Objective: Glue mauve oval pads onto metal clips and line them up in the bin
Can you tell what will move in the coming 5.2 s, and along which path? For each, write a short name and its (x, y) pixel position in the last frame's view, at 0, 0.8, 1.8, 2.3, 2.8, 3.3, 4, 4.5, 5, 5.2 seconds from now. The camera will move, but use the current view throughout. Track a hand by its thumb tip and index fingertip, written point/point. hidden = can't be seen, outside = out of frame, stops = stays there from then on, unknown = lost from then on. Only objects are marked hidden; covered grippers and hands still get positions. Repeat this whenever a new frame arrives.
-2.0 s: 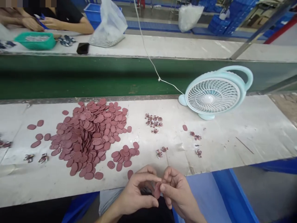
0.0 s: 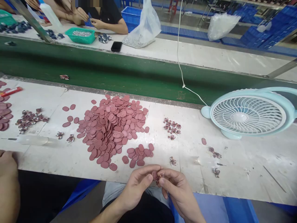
mauve oval pad: (154, 176) (151, 174) (158, 179) (158, 177) (177, 188) (194, 198) (192, 198) hidden hidden hidden
metal clip: (160, 178) (162, 180) (161, 177) (161, 176) (177, 186) (193, 198) (192, 198) hidden hidden hidden
left hand: (152, 174)/(160, 167) (150, 180)/(149, 169) (154, 182)/(156, 185) (154, 180)/(156, 184) (165, 185)/(170, 183) (163, 181)/(168, 180) stops
right hand: (160, 179)/(157, 176) (164, 182)/(161, 175) (161, 183)/(158, 177) (161, 181)/(161, 176) (182, 191)/(179, 184) (193, 198)/(194, 197) (189, 194)/(192, 193) (182, 201)/(184, 201) (178, 202)/(180, 201) (179, 202)/(180, 201)

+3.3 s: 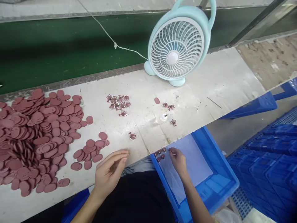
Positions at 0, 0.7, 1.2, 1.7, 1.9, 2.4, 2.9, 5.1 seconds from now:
bunch of metal clips: (119, 107) (119, 107) (119, 107) (119, 107) (119, 107) (119, 107) (119, 107) (120, 116)
left hand: (124, 160)/(127, 157) (125, 159)/(129, 156) (125, 160)/(129, 156) (125, 160)/(129, 157) (125, 160)/(129, 156) (126, 160)/(129, 157) (126, 160)/(129, 156) (53, 197)/(69, 186)
right hand: (170, 150)/(170, 149) (167, 149)/(169, 147) (163, 157)/(165, 156) (161, 159)/(163, 158) (161, 160)/(163, 157) unknown

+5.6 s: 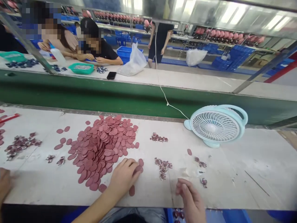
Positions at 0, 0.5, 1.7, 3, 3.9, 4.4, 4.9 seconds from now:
clear glue bottle: (191, 173) (192, 173) (177, 202) (196, 174) stops
mauve oval pad: (138, 168) (144, 185) (148, 193) (146, 191) (144, 190) (150, 194) (151, 192)
metal clip: hidden hidden hidden hidden (163, 184) (153, 193) (154, 190)
left hand: (139, 169)/(140, 169) (142, 182)/(146, 178) (146, 192)/(151, 185) (143, 191)/(148, 184) (142, 189)/(146, 183) (148, 198)/(147, 196) (149, 194)/(149, 198)
right hand: (183, 184)/(179, 181) (196, 169)/(189, 166) (163, 194)/(167, 186) (201, 171)/(193, 166) (163, 188)/(163, 185) (153, 198)/(152, 193) (154, 195)/(154, 191)

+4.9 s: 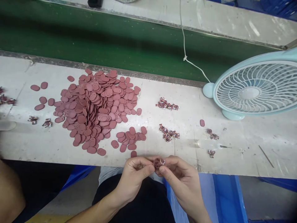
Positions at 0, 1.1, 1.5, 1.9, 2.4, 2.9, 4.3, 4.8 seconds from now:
clear glue bottle: (207, 144) (207, 144) (207, 144) (207, 144) (207, 144) (207, 144) (207, 179) (200, 182)
mauve oval pad: (157, 164) (188, 181) (179, 178) (179, 177) (180, 178) hidden hidden hidden
metal clip: (161, 162) (188, 181) (179, 178) (179, 177) (180, 178) hidden hidden hidden
mauve oval pad: hidden (148, 129) (156, 143) (155, 143) (155, 144) (153, 147) (164, 164) (161, 163)
left hand: (155, 166)/(154, 170) (149, 131)/(150, 127) (154, 144)/(159, 141) (154, 146)/(158, 141) (154, 146)/(158, 142) (152, 150)/(157, 144) (162, 164)/(166, 156) (160, 164)/(163, 156)
right hand: (161, 168)/(161, 164) (188, 181)/(188, 181) (177, 178)/(178, 176) (177, 177)/(178, 175) (178, 178)/(179, 177) (171, 178)/(173, 177) (193, 175)/(190, 162) (181, 171)/(183, 162)

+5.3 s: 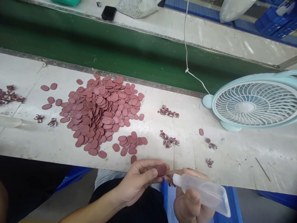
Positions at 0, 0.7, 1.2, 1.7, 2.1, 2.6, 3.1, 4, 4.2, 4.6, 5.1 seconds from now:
clear glue bottle: (203, 193) (210, 162) (205, 151) stops
mauve oval pad: (161, 170) (158, 168) (153, 164) (156, 167) (160, 170) (160, 167) (160, 167) (184, 188) (181, 187) (181, 185) hidden
metal clip: hidden hidden (177, 143) (184, 166) (164, 169) (164, 166) (164, 165) (184, 188) (181, 187) (181, 185) hidden
mauve oval pad: hidden hidden hidden hidden hidden hidden hidden (144, 146) (146, 151) (156, 154) (160, 169)
left hand: (159, 170)/(163, 163) (156, 168)/(161, 161) (151, 164)/(155, 158) (154, 168)/(157, 160) (157, 173)/(157, 166) (157, 172)/(157, 173) (158, 170)/(158, 173) (149, 147)/(150, 148) (153, 154)/(155, 154) (154, 157)/(160, 149) (158, 169)/(162, 162)
right hand: (186, 186)/(187, 171) (215, 159)/(206, 149) (176, 151)/(179, 142) (181, 166)/(179, 162) (163, 173)/(161, 168) (164, 174)/(163, 168) (163, 172)/(161, 166) (184, 188)/(184, 188) (181, 187)/(182, 186) (182, 184)/(182, 184) (227, 173)/(204, 162)

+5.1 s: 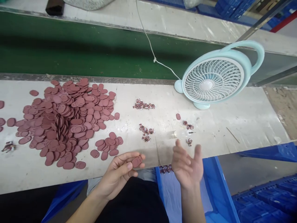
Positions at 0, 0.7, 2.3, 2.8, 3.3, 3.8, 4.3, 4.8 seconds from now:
clear glue bottle: (181, 134) (176, 159) (169, 173) (167, 175) (173, 138) (169, 135) stops
mauve oval pad: (136, 162) (138, 169) (138, 166) (138, 167) (133, 166) (123, 162) (127, 162) (136, 165)
metal clip: hidden hidden hidden hidden (143, 132) (145, 133) (148, 151) (135, 164)
left hand: (134, 163)/(138, 155) (138, 176)/(140, 157) (137, 171)/(138, 160) (136, 171)/(138, 159) (131, 170)/(132, 159) (120, 163)/(123, 156) (125, 163)/(126, 157) (133, 169)/(134, 162)
right hand: (199, 148)/(181, 143) (179, 160)/(165, 155) (161, 170)/(161, 161) (159, 173)/(159, 161) (180, 136)/(173, 131) (152, 139)/(149, 135) (153, 151)/(151, 149) (139, 168)/(136, 167)

